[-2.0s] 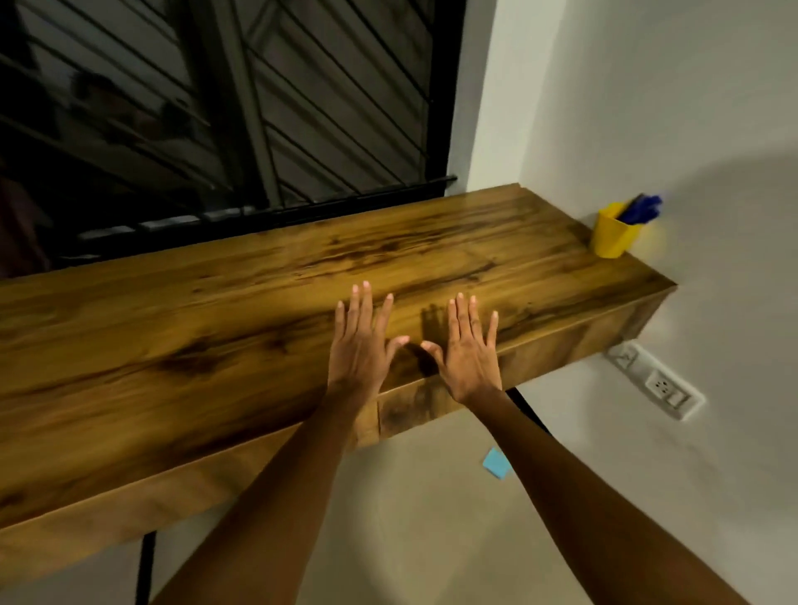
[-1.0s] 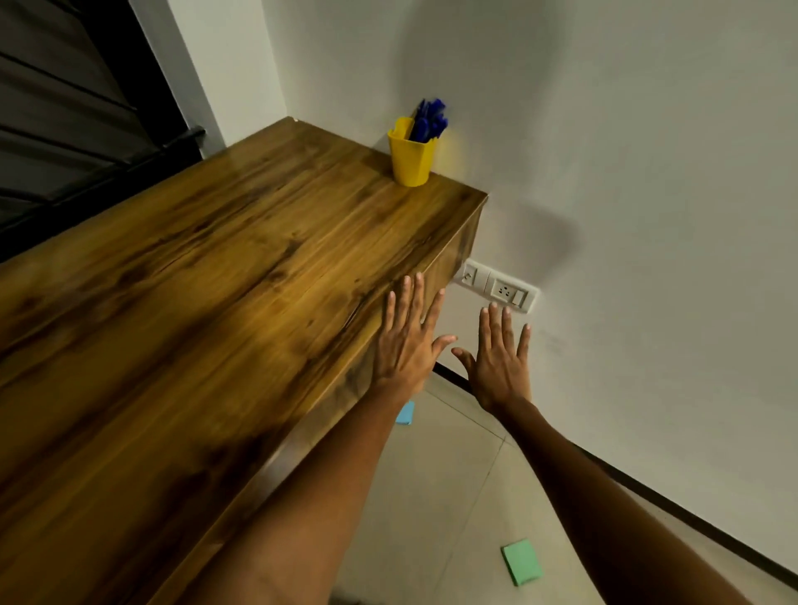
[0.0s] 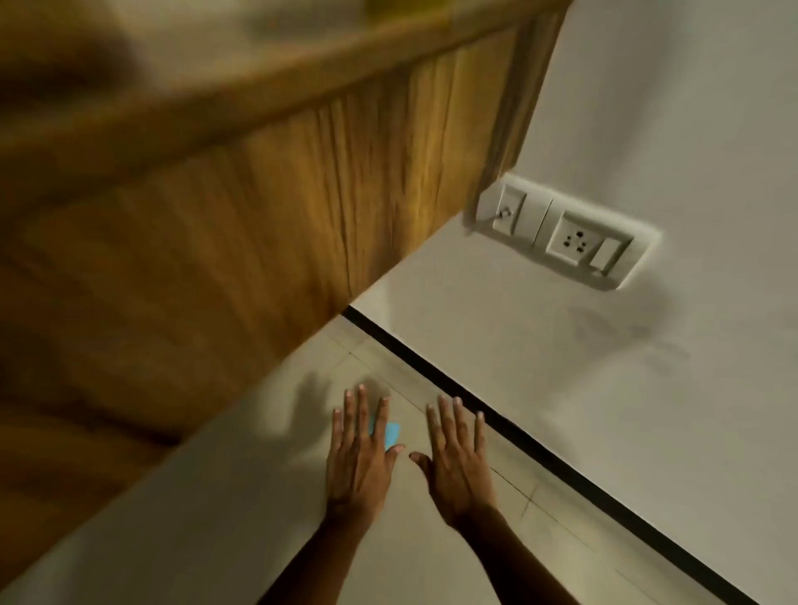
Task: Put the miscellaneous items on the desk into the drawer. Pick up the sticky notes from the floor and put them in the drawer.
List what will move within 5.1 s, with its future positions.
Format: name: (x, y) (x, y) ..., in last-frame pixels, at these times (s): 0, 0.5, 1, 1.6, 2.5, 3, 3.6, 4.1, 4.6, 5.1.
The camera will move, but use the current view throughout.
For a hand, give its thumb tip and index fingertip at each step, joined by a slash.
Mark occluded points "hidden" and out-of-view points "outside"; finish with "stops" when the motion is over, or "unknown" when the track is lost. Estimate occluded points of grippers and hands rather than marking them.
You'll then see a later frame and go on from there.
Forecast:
blue sticky note pad: (389, 435) (389, 435) (386, 435) (394, 431) (498, 534) (550, 596) outside outside outside hidden
left hand: (409, 439)/(381, 395) (386, 439)/(367, 414) (384, 453)/(363, 428) (402, 448)/(376, 431) (485, 526)/(490, 520) (537, 579)/(546, 581) outside outside outside outside
right hand: (410, 453)/(432, 416) (391, 459)/(401, 430) (403, 450)/(412, 443) (413, 452)/(421, 443) outside outside outside outside outside outside

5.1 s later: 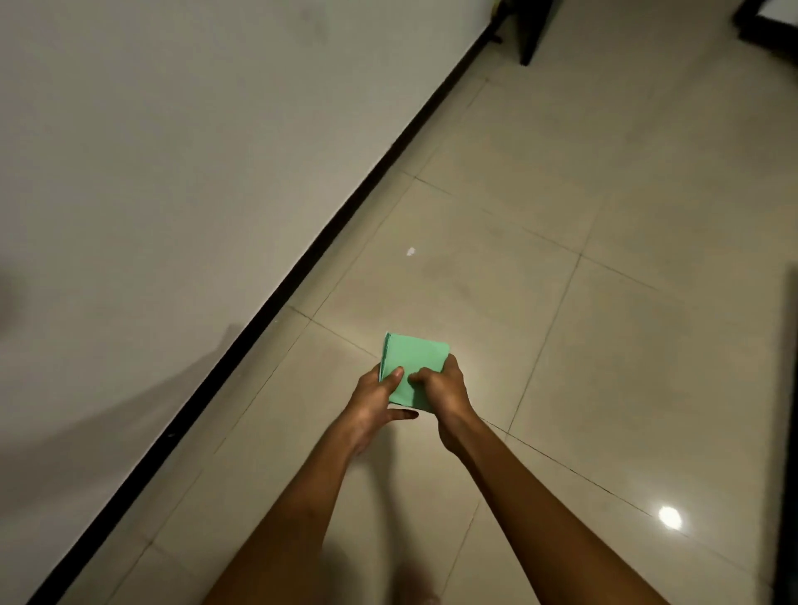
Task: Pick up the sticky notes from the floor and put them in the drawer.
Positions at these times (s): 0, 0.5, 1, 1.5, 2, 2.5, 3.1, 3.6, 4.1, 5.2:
green sticky note pad: (414, 371) (584, 390) outside outside outside outside outside outside hidden hidden
left hand: (399, 370)/(405, 362) (565, 371)/(570, 362) (747, 603)/(758, 599) outside outside outside outside outside unknown
right hand: (416, 377)/(423, 357) (580, 402)/(589, 383) outside outside outside outside outside outside unknown

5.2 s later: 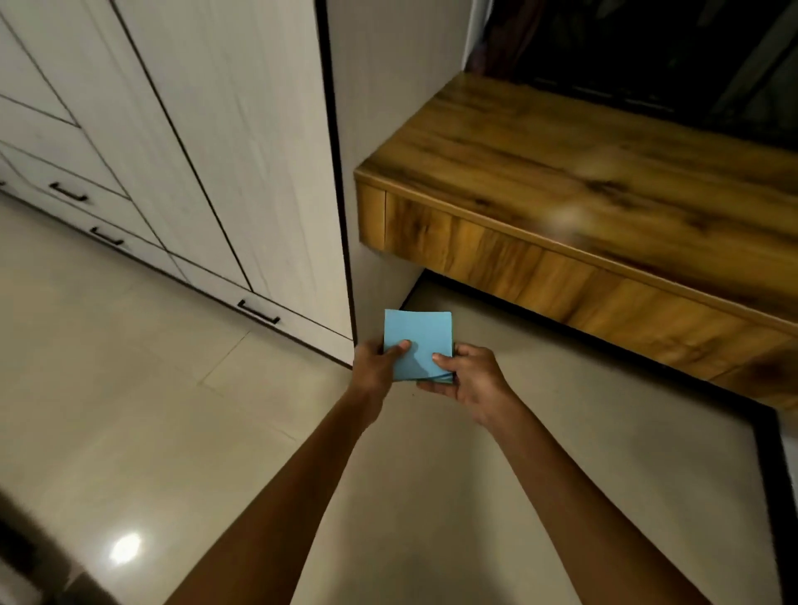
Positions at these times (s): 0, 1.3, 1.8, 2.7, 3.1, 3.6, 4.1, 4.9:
blue sticky note pad: (418, 344) (532, 196) stops
wooden desk drawer: (555, 291) (555, 291) (555, 291) (542, 300) (539, 310) (538, 311) (529, 349) (505, 425)
left hand: (408, 344)/(406, 339) (512, 200)/(494, 196) (498, 172)/(486, 188) (437, 232)/(439, 258) (444, 235)/(389, 209) (487, 258)/(499, 229) (475, 285)/(493, 266) (461, 376)/(453, 366)
right hand: (431, 360)/(430, 351) (548, 208)/(561, 220) (597, 177)/(585, 206) (599, 286)/(572, 303) (586, 300)/(595, 350) (519, 281)/(539, 255) (524, 305)/(528, 294) (480, 409)/(487, 396)

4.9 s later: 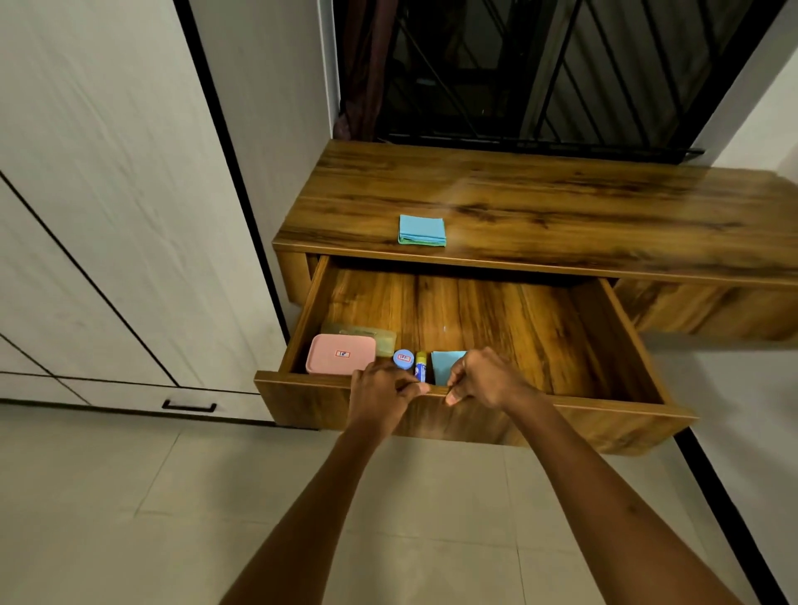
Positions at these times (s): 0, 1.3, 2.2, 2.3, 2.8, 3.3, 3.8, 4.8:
green sticky note pad: (421, 242) hidden (458, 306) (467, 331) hidden hidden hidden hidden
blue sticky note pad: (421, 228) (420, 231) (454, 276) (461, 301) (462, 367) (462, 372) (472, 362) (467, 330)
wooden desk drawer: (464, 414) (455, 447) (455, 447) (455, 447) (455, 447) (455, 447) (455, 447) (456, 398)
left hand: (424, 381)/(414, 377) (402, 224)/(388, 221) (447, 281)/(437, 276) (448, 310)/(442, 305) (449, 378)/(436, 370) (444, 377)/(429, 363) (486, 378)/(462, 370) (463, 368)/(463, 293)
right hand: (446, 401)/(447, 389) (436, 232)/(453, 227) (464, 277)/(470, 279) (471, 303)/(477, 304) (478, 373)/(491, 368) (465, 374)/(489, 362) (482, 344)/(488, 344) (479, 373)/(492, 291)

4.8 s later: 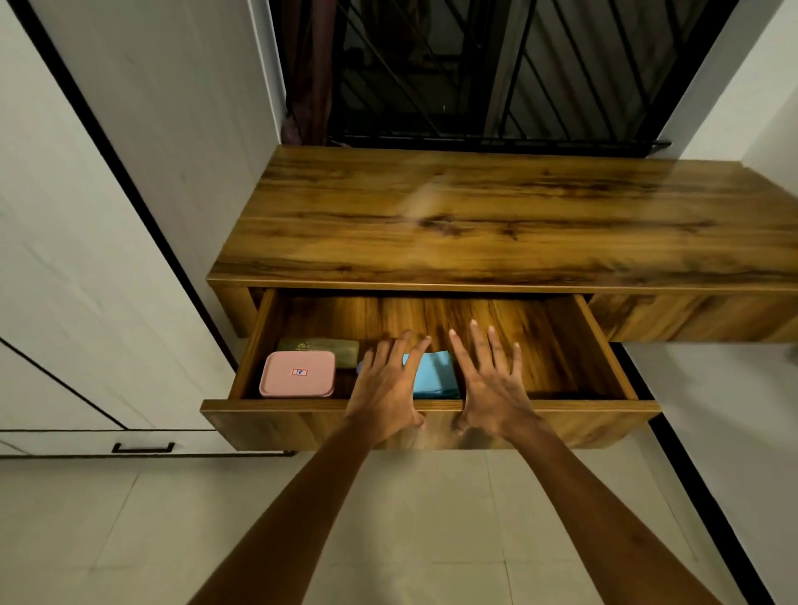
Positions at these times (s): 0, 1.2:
wooden desk drawer: (431, 425) (431, 334)
left hand: (430, 417)/(426, 331) (399, 310)/(399, 283)
right hand: (449, 419)/(458, 327) (456, 306)/(449, 282)

